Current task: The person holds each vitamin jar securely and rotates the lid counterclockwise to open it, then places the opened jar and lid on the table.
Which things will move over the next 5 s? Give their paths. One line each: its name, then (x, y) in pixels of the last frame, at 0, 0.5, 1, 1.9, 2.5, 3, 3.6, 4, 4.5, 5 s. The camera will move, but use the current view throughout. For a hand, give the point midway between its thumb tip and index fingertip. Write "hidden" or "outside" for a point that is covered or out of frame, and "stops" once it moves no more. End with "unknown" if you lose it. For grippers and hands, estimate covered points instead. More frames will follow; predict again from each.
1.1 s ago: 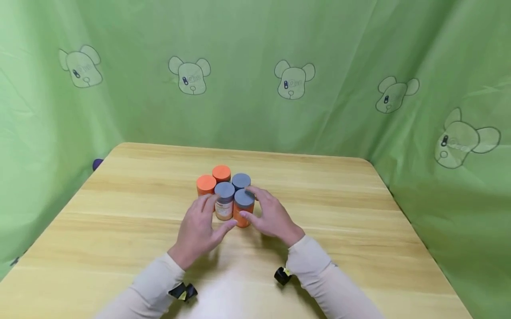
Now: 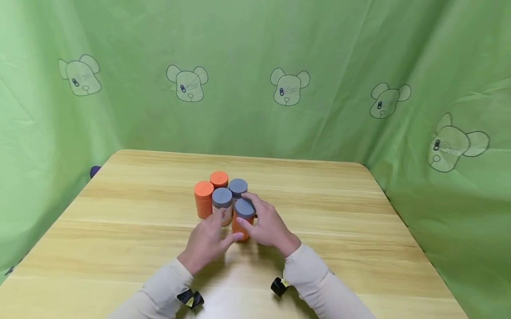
gray lid with orange and white inside: (244, 208) (246, 211) (255, 213) (258, 212) stops
left hand: (249, 221) (256, 218) (258, 228) (260, 225) stops
right hand: (252, 206) (252, 204) (260, 210) (262, 208) stops

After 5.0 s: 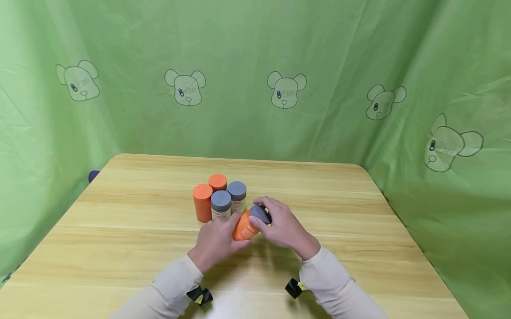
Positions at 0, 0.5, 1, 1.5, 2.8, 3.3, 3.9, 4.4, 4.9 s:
gray lid with orange and white inside: (260, 214) (261, 214) (262, 215) (262, 214) (264, 215) (263, 215) (266, 213) (277, 205) (282, 208)
right hand: (263, 210) (266, 208) (266, 208) (267, 209) (267, 209) (269, 211) (271, 208) (283, 201) (293, 207)

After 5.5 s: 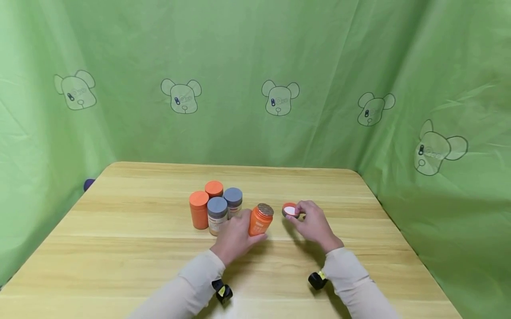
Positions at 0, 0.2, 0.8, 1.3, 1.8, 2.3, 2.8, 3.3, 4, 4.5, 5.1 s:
orange vitamin jar: (259, 222) (263, 220) (273, 217) (271, 213) (274, 207) stops
gray lid with orange and white inside: (291, 211) (294, 212) (302, 213) stops
white-labeled jar with gray lid: (233, 202) (233, 202) (233, 202) (233, 202) (233, 202) (233, 202) (233, 202) (233, 205) (237, 211) (242, 218) (244, 223)
left hand: (272, 225) (275, 222) (283, 220) (280, 218) (276, 220) (263, 226) (253, 229) (246, 232) (245, 233) (250, 229) (256, 229)
right hand: (303, 216) (307, 217) (315, 220) (316, 222) (311, 210) (279, 197) (249, 200) (245, 203) (249, 203) (254, 211) (257, 216)

